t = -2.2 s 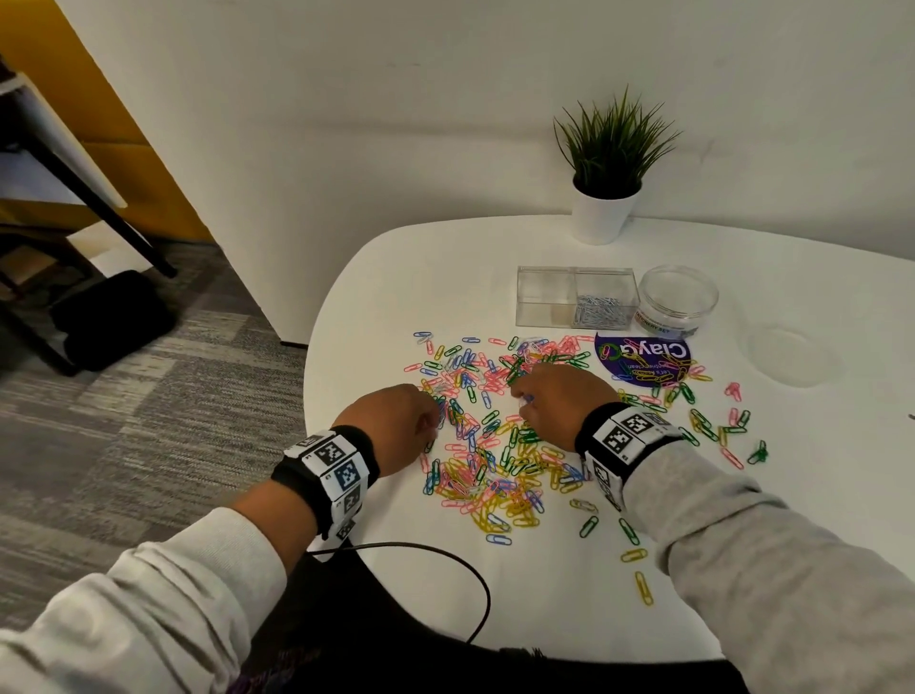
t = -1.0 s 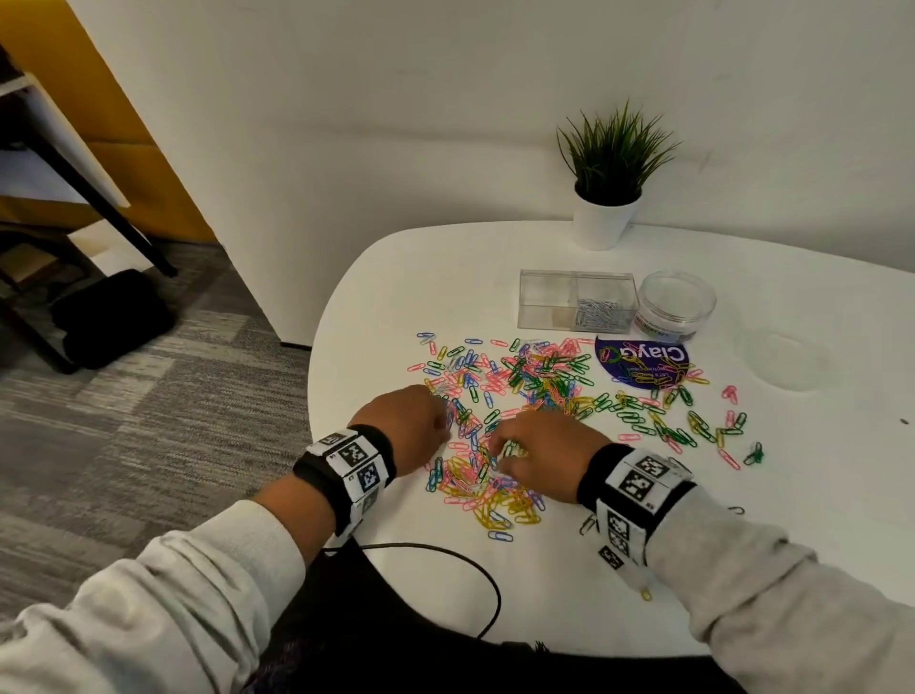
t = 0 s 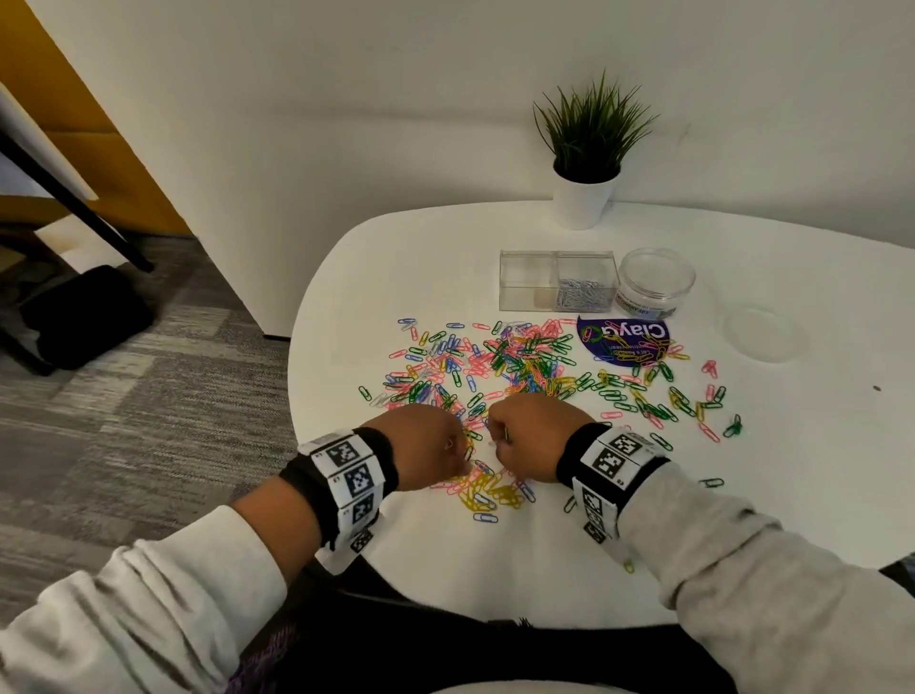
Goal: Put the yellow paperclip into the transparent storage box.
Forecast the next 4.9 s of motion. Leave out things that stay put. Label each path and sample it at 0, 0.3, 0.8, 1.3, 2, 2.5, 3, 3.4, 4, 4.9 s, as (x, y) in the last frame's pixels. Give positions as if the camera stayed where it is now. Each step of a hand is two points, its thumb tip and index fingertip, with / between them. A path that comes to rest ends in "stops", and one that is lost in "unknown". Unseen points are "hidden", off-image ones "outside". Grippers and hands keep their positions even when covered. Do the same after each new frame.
small bunch of white paperclips: hidden (448, 439) (456, 415) (449, 359) hidden hidden hidden hidden hidden hidden
small bunch of white paperclips: hidden (527, 389) (566, 400) (600, 276) hidden hidden hidden hidden hidden hidden
small bunch of white paperclips: hidden hidden hidden hidden hidden hidden (518, 323) (527, 320) (541, 315) (551, 316)
left hand: (470, 462)/(456, 462) (449, 444)/(452, 455) (457, 410)/(459, 410) (452, 355)/(463, 343) (588, 257)/(601, 253) (492, 341)/(502, 336) (509, 347)/(526, 339) (492, 332)/(489, 337) (502, 338)/(495, 340) (490, 331)/(485, 332)
right hand: (498, 443)/(497, 441) (520, 405)/(524, 406) (554, 386)/(568, 387) (610, 252)/(589, 250) (660, 396)/(656, 387) (570, 372)/(554, 358) (525, 323)/(518, 322) (527, 323)/(528, 325) (554, 306)/(530, 301) (558, 309)/(557, 293)

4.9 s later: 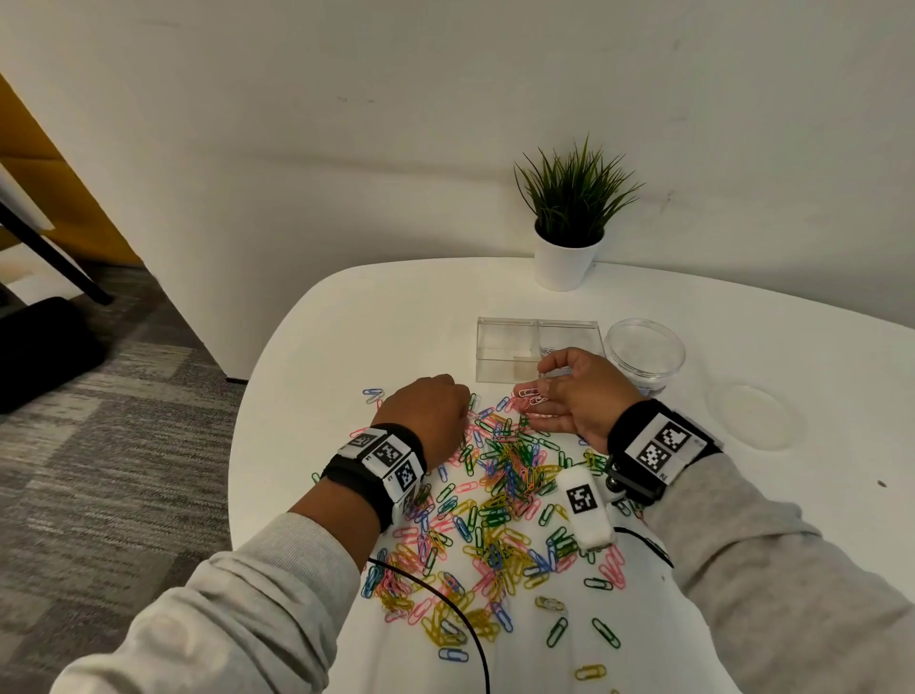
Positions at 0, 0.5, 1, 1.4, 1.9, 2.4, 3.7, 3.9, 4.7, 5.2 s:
left hand: (465, 410)/(460, 409) (449, 416)/(465, 391) (442, 402)/(453, 369) (433, 407)/(454, 390) (441, 402)/(465, 395) (515, 361)/(520, 365) (372, 442)/(381, 430) (381, 448)/(390, 439) (372, 435)/(373, 440) (346, 410)/(360, 411)
right hand: (540, 389)/(539, 371) (523, 371)/(511, 370) (491, 400)/(483, 403) (483, 411)/(493, 418) (569, 341)/(559, 335) (625, 443)/(616, 415) (460, 446)/(416, 421) (431, 431)/(411, 420) (437, 432)/(431, 434) (442, 439)/(431, 445)

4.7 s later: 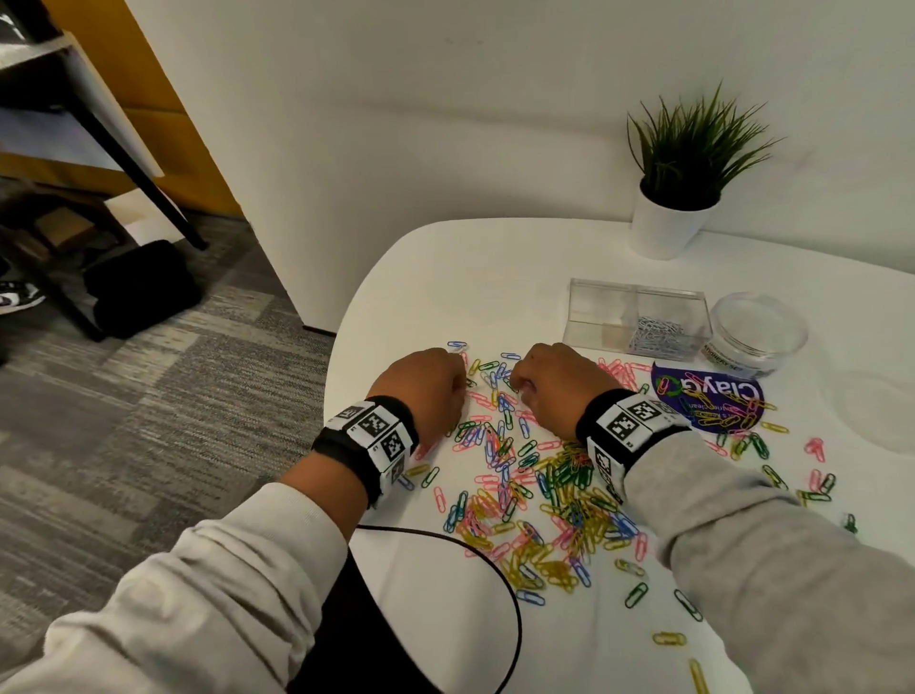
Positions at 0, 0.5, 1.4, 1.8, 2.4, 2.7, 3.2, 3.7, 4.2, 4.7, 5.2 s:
small bunch of white paperclips: hidden hidden hidden hidden (451, 382) (435, 394) (406, 415) (395, 414) hidden hidden hidden
left hand: (458, 384)/(458, 389) (435, 358)/(448, 360) (437, 332)/(434, 338) (435, 363)/(446, 367) (454, 387)/(459, 390) (424, 333)/(408, 336) (425, 420)/(422, 420) (415, 422)/(407, 426) (393, 383)/(379, 399) (549, 319)/(556, 322) (688, 312)/(703, 305)
right hand: (522, 389)/(514, 391) (526, 396)/(514, 402) (530, 381)/(529, 383) (530, 377)/(534, 390) (526, 377)/(533, 387) (527, 377)/(532, 386) (459, 384)/(453, 387) (474, 394)/(468, 392) (562, 334)/(556, 341) (708, 314)/(694, 298) (776, 464)/(780, 440)

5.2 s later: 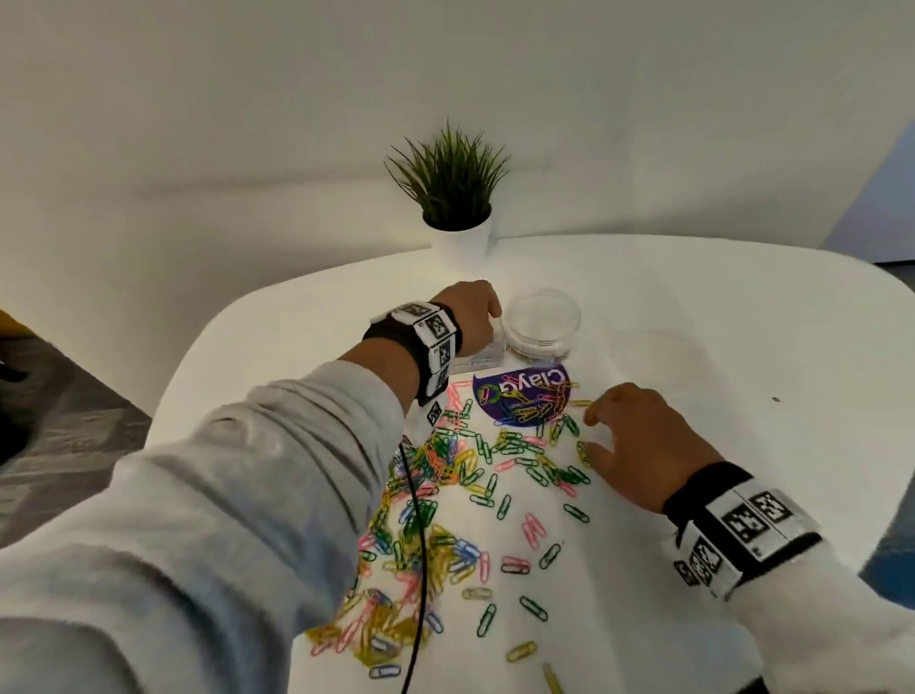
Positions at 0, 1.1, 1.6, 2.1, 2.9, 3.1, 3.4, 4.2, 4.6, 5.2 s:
small bunch of white paperclips: hidden hidden hidden hidden hidden hidden hidden (278, 590) (284, 588) (257, 586)
left hand: (480, 324)/(494, 313) (214, 532)/(227, 495) (224, 530)/(237, 531) (229, 539)/(243, 532) (251, 517)/(274, 509) (274, 535)/(309, 505) (267, 549)/(298, 534) (303, 601)/(322, 587) (304, 600)/(317, 583) (278, 602)/(276, 593)
right hand: (579, 440)/(581, 415) (391, 498)/(374, 462) (428, 481)/(398, 449) (423, 486)/(401, 452) (341, 593)/(325, 509) (358, 552)/(356, 471) (380, 517)/(385, 443) (412, 532)/(374, 519) (394, 544)/(365, 540) (320, 617)/(331, 604)

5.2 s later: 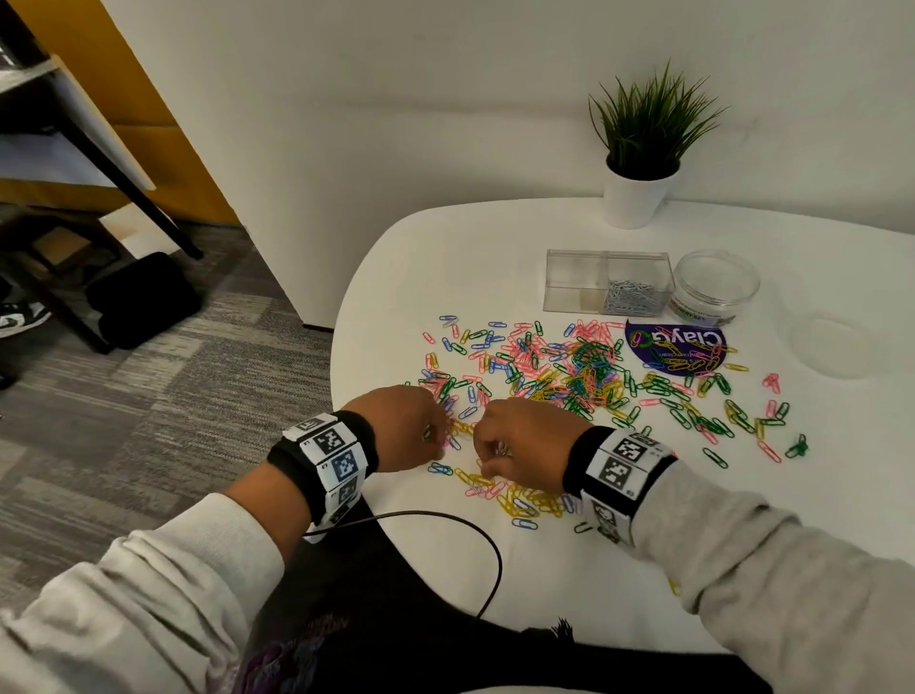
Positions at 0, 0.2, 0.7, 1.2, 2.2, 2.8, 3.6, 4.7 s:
small bunch of white paperclips: (430, 434) (429, 423) (443, 423) (456, 424) (439, 418) hidden hidden hidden
white paperclip: (502, 449) (517, 431) (560, 381) (551, 419) hidden hidden hidden hidden
left hand: (446, 449)/(442, 444) (448, 436)/(447, 434) (469, 437)/(467, 439) (472, 428)/(472, 432) (437, 407)/(454, 414) (529, 293)/(562, 293) (634, 253)/(654, 257) (546, 343)/(546, 337)
right hand: (481, 468)/(488, 462) (500, 436)/(517, 428) (551, 354)/(547, 368) (522, 430)/(531, 436) (503, 459)/(512, 465) (651, 263)/(636, 262) (612, 360)/(606, 345) (616, 366)/(612, 341)

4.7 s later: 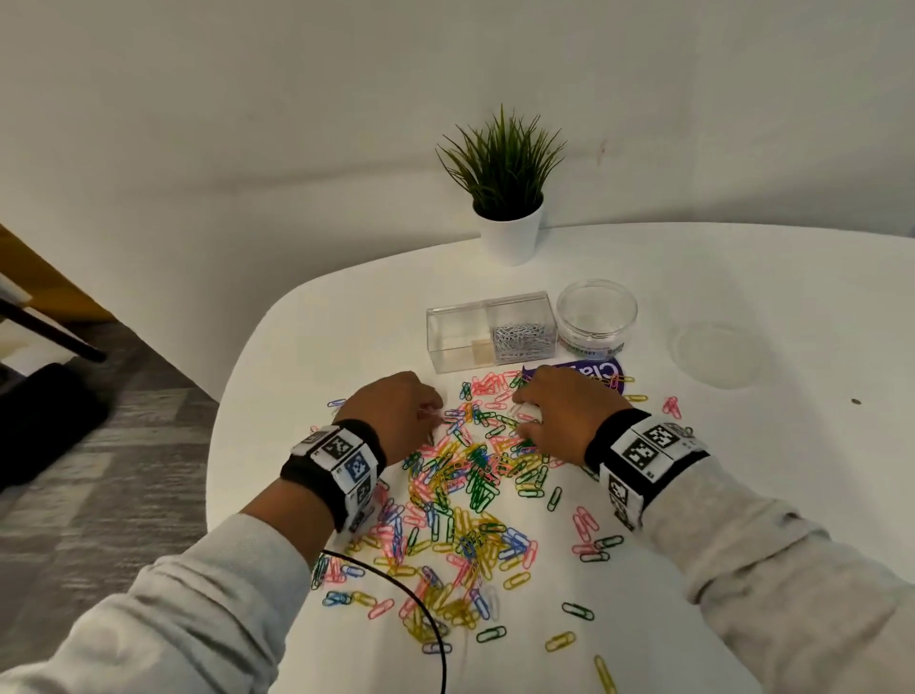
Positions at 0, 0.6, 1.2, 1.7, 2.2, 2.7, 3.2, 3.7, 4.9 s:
small bunch of white paperclips: hidden (427, 413) (436, 426) (434, 427) (433, 428) (445, 437) (446, 422) (459, 456) hidden
small bunch of white paperclips: hidden (526, 407) hidden hidden hidden (494, 469) (500, 409) (506, 444) (529, 440)
left hand: (439, 413)/(442, 404) (435, 417)/(440, 413) (447, 431)/(449, 422) (456, 440)/(456, 439) (440, 431)/(444, 432) (457, 441)/(454, 439) (436, 428)/(451, 418) (479, 473)/(470, 455) (466, 456)/(474, 449)
right hand: (514, 425)/(509, 394) (528, 410)/(517, 404) (529, 412)/(522, 415) (525, 408)/(520, 416) (486, 467)/(481, 457) (478, 477)/(473, 476) (499, 412)/(503, 417) (489, 460)/(494, 457) (516, 447)/(506, 454)

